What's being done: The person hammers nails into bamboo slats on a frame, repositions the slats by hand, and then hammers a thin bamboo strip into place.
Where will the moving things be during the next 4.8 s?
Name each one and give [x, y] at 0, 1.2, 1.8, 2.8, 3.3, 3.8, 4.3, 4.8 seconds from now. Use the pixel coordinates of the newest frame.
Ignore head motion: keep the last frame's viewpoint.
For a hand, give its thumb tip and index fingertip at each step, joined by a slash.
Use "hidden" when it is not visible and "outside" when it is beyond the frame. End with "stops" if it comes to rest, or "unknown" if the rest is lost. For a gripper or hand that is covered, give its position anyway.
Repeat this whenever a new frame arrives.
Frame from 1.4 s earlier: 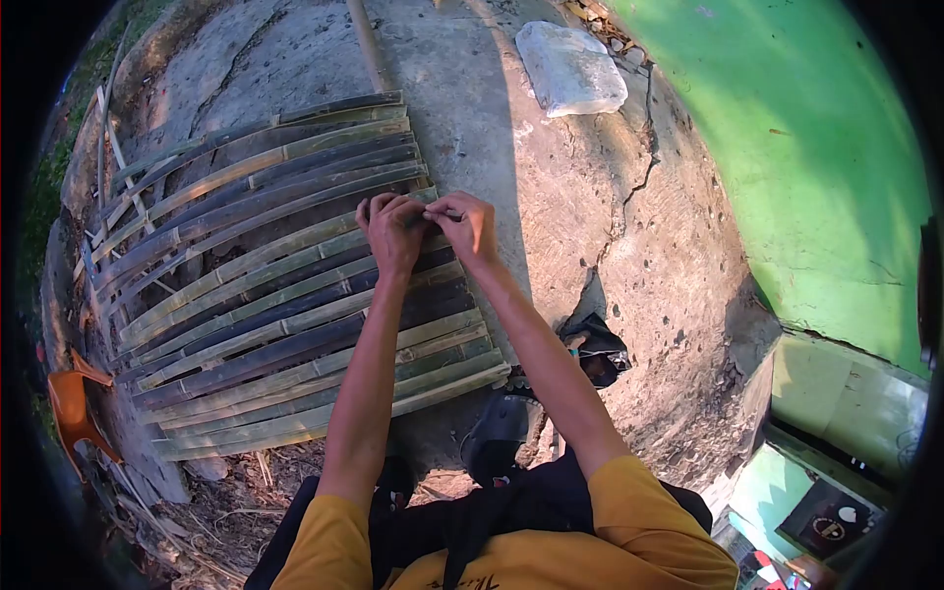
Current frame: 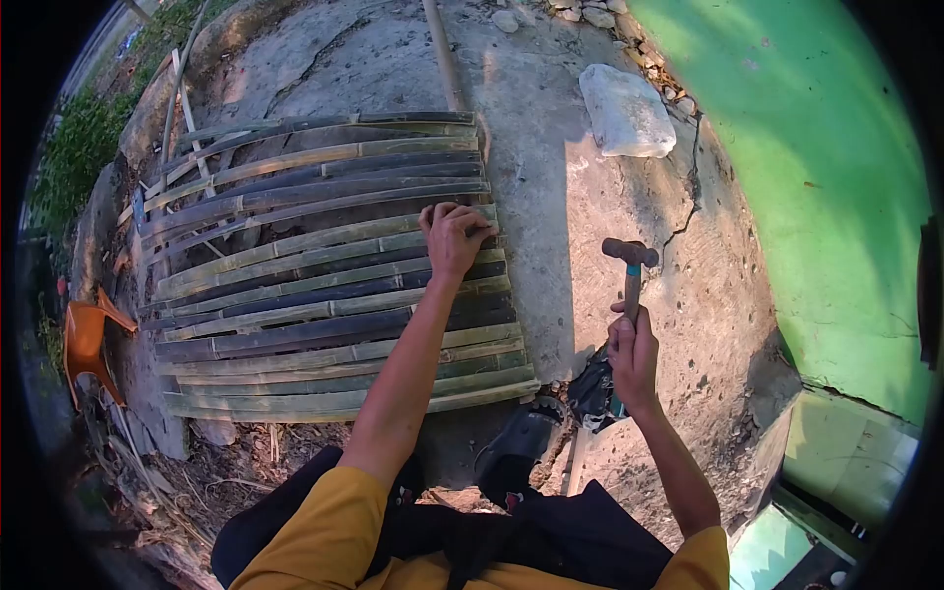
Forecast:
hammer with teal handle: [630, 307] [510, 257] [509, 256] [507, 257] [507, 256] [509, 251] [533, 264] [530, 276]
right hand: [622, 315]/[611, 303] [508, 272]/[515, 256] [509, 273]/[515, 257] [504, 271]/[509, 259] [504, 272]/[510, 258] [505, 267]/[510, 255] [519, 262]/[525, 266] [507, 294]/[526, 279]

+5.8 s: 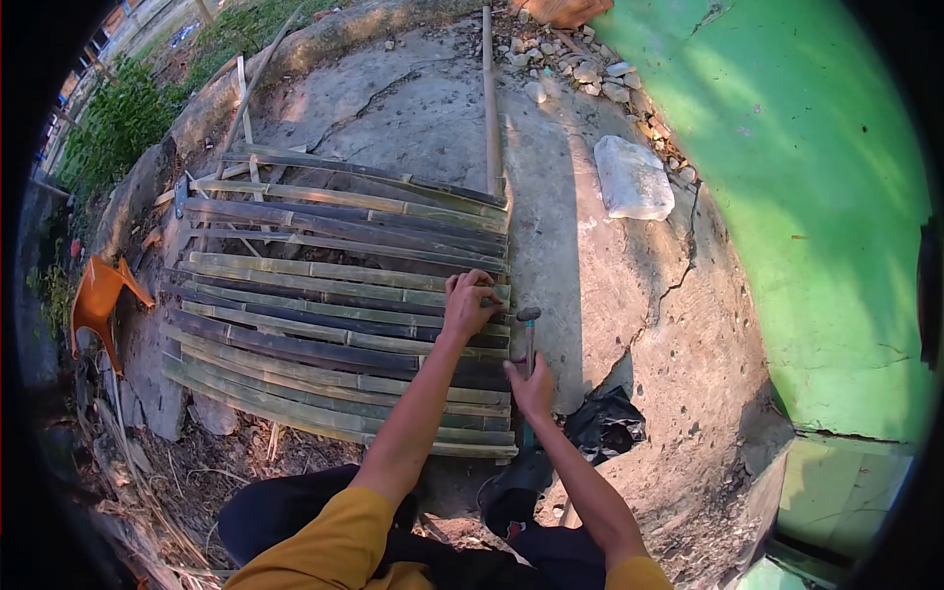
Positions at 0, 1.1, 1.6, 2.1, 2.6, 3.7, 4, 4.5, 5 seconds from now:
hammer with teal handle: [529, 354] [518, 329] [511, 328] [518, 329] [532, 321] [521, 338] [524, 342] [525, 327] [509, 336]
left hand: [500, 306]/[496, 299] [501, 306]/[497, 298] [501, 307]/[496, 298] [505, 306]/[496, 299] [504, 307]/[495, 300] [502, 305]/[495, 298] [464, 282]/[455, 266] [464, 282]/[448, 275] [463, 282]/[447, 275]
right hand: [509, 359]/[523, 360] [509, 337]/[513, 341] [505, 335]/[511, 337] [514, 337]/[518, 339] [523, 326]/[523, 325] [515, 340]/[515, 346] [517, 345]/[517, 351] [517, 332]/[517, 330] [504, 339]/[508, 343]

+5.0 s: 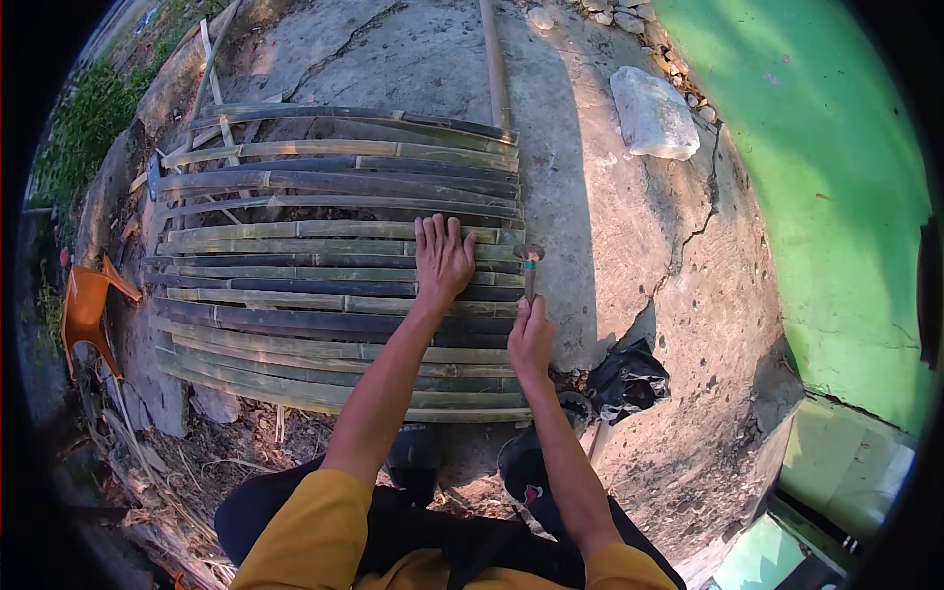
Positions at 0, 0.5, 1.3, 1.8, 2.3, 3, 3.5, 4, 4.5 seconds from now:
right hand: [525, 295]/[527, 298] [521, 292]/[526, 296] [521, 291]/[528, 296] [527, 295]/[530, 301] [530, 285]/[529, 285] [522, 293]/[530, 296] [527, 291]/[533, 299] [526, 279]/[532, 278] [532, 288]/[540, 294]

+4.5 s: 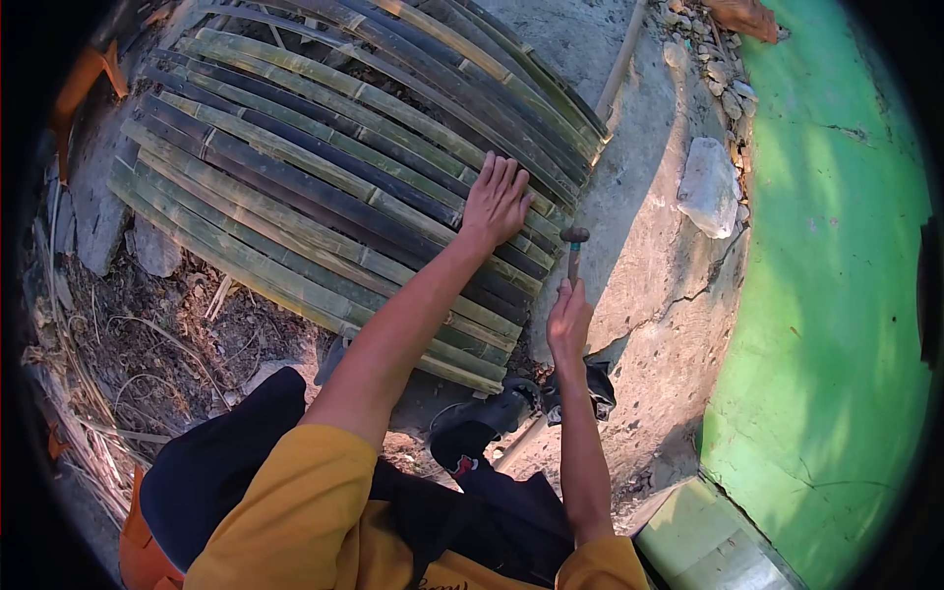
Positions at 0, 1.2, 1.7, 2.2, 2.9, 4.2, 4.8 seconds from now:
hammer with teal handle: [572, 276] [552, 282] [576, 277] [569, 266] [556, 276] [572, 266] [550, 263]
right hand: [565, 276]/[566, 285] [550, 273]/[538, 271] [572, 276]/[565, 268] [568, 275]/[575, 265] [555, 273]/[544, 275] [566, 267]/[565, 274] [545, 269]/[549, 275]

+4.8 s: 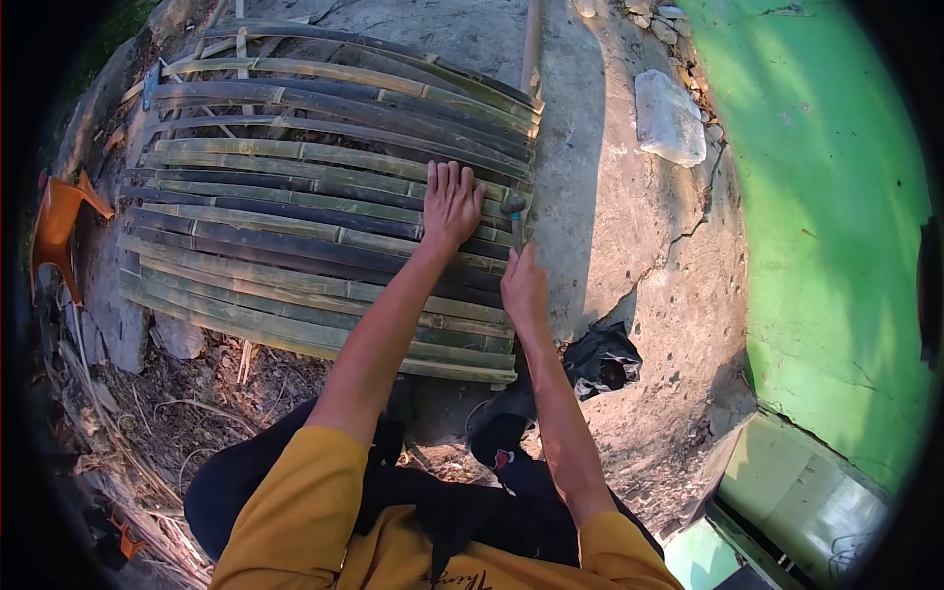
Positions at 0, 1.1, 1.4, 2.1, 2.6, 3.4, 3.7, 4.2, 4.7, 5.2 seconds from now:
hammer with teal handle: [519, 243] [522, 242] [535, 246] [532, 240] [684, 312] [600, 348] [604, 349] [604, 350] [615, 384] [609, 376]
left hand: [483, 182]/[467, 172] [484, 178]/[467, 165] [483, 174]/[466, 163] [485, 189]/[469, 179] [461, 195]/[463, 175] [478, 170]/[488, 157] [479, 172]/[483, 167] [416, 134]/[423, 121] [207, 136]/[211, 122] [241, 127]/[253, 117]
right hand: [515, 250]/[523, 254] [515, 244]/[523, 250] [527, 244]/[534, 252] [526, 242]/[532, 251] [685, 316]/[690, 321] [599, 348]/[596, 352] [600, 348]/[595, 355] [598, 351]/[596, 357] [613, 374]/[617, 370] [603, 377]/[602, 380]

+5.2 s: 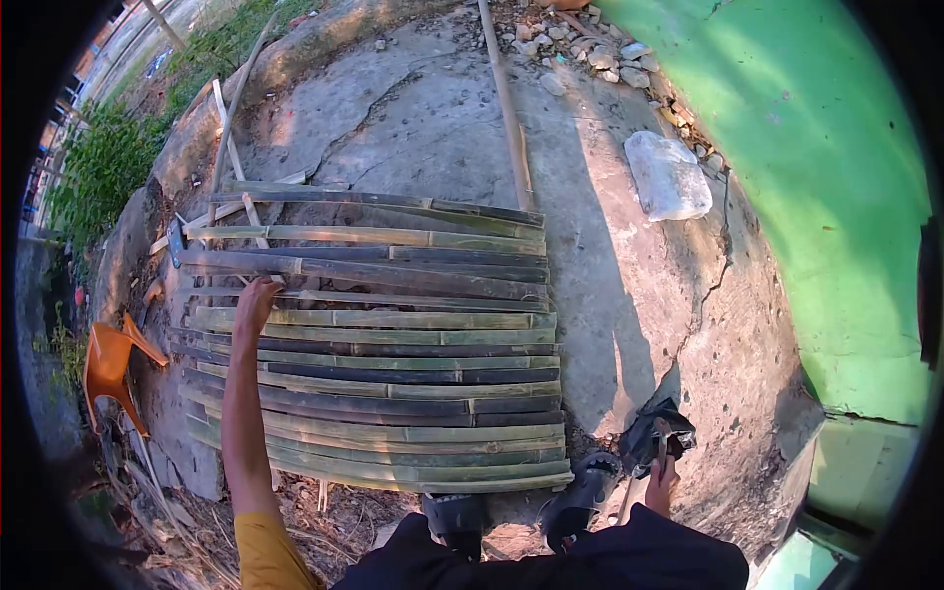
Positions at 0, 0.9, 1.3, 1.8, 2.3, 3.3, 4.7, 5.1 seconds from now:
hammer with teal handle: [662, 453] [662, 461] [660, 459] [659, 459] [659, 464] [657, 468] [644, 383] [627, 362]
thin bamboo strip: [354, 298] [364, 298] [362, 302] [363, 300] [363, 298] [365, 297] [478, 456] [476, 459]
left hand: [273, 293]/[282, 282] [281, 299]/[276, 282] [275, 303]/[269, 290] [287, 297]/[287, 290] [281, 293]/[281, 288] [344, 306]/[338, 287] [477, 471]/[478, 457] [466, 478]/[470, 456]
right hand: [656, 456]/[657, 457] [657, 462]/[659, 464] [656, 462]/[657, 467] [654, 465]/[656, 469] [654, 466]/[655, 471] [651, 472]/[655, 471] [642, 382]/[645, 368] [626, 359]/[630, 341]

